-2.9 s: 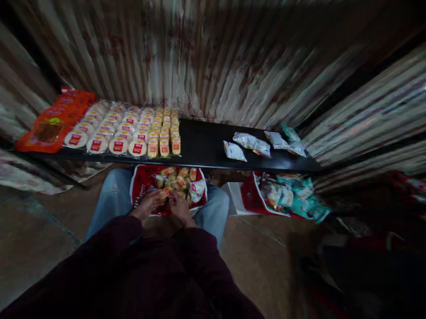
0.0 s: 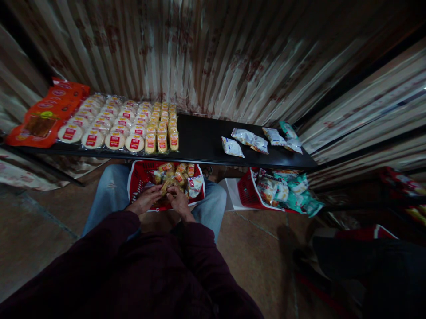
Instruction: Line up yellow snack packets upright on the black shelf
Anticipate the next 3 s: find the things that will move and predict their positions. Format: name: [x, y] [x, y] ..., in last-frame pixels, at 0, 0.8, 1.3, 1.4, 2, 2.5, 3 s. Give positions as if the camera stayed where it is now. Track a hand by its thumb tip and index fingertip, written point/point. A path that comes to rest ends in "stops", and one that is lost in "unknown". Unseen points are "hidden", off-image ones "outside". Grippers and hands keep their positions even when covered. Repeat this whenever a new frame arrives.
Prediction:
yellow snack packet with red label: [166, 186] [162, 185] [162, 184] [162, 183] [167, 182] [174, 184] [181, 175]
left hand: [163, 193]/[163, 187] [157, 189]/[160, 187] [158, 190]/[160, 187] [159, 190]/[160, 186] [161, 190]/[163, 184] [168, 191]/[168, 186] [176, 182]/[177, 179]
right hand: [169, 195]/[167, 191] [168, 194]/[164, 190] [168, 195]/[165, 189] [168, 195]/[164, 188] [166, 192]/[165, 189] [169, 192]/[168, 189] [180, 181]/[183, 174]

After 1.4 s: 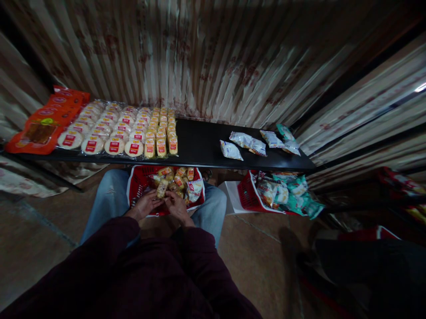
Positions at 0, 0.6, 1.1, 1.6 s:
yellow snack packet with red label: [162, 188] [166, 187] [173, 188] [181, 179]
left hand: [158, 195]/[159, 190] [160, 195]/[162, 189] [167, 195]/[168, 191] [175, 186]/[176, 184]
right hand: [167, 200]/[164, 193] [166, 197]/[165, 193] [169, 196]/[167, 193] [179, 186]/[182, 178]

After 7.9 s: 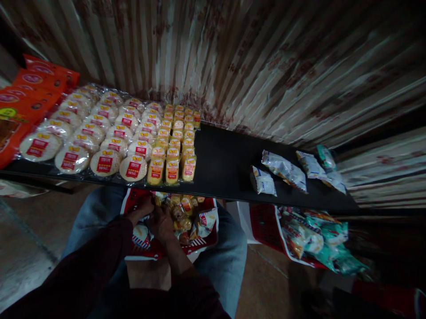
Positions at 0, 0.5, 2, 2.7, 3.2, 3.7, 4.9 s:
yellow snack packet with red label: hidden hidden [172, 216] [169, 217] [160, 224] [164, 227] [170, 231]
left hand: [156, 205]/[156, 204] [155, 198]/[158, 194] [166, 225]/[167, 221] [161, 222]/[161, 213] [158, 224]/[157, 222] [161, 238]/[163, 222] [167, 251]/[170, 224]
right hand: [152, 218]/[154, 206] [156, 216]/[156, 202] [180, 230]/[177, 217] [173, 230]/[169, 222] [172, 229]/[170, 220] unknown

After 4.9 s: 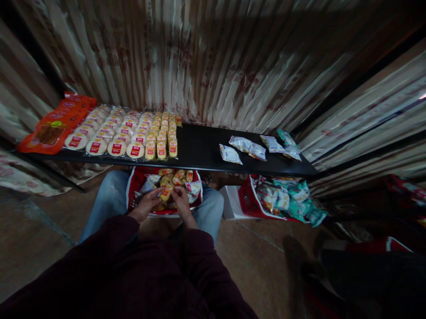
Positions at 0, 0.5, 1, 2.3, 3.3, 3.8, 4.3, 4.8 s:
left hand: [164, 201]/[165, 189] [164, 200]/[165, 188] [165, 199]/[165, 188] [164, 192]/[164, 190] [159, 193]/[162, 192] [159, 193]/[162, 192] [160, 191]/[160, 191] [165, 192]/[164, 188]
right hand: [172, 192]/[175, 189] [170, 193]/[176, 185] [170, 194]/[174, 186] [169, 194]/[171, 187] [169, 192]/[167, 188] stops

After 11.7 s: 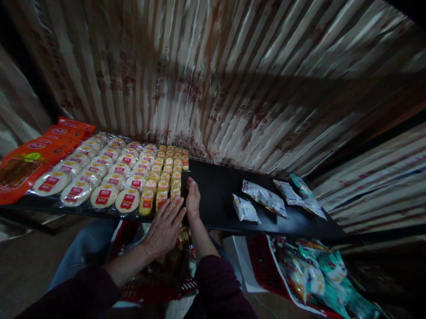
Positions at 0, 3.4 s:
left hand: [179, 224]/[187, 209] [143, 266]/[138, 249]
right hand: [193, 182]/[188, 178] [158, 265]/[155, 254]

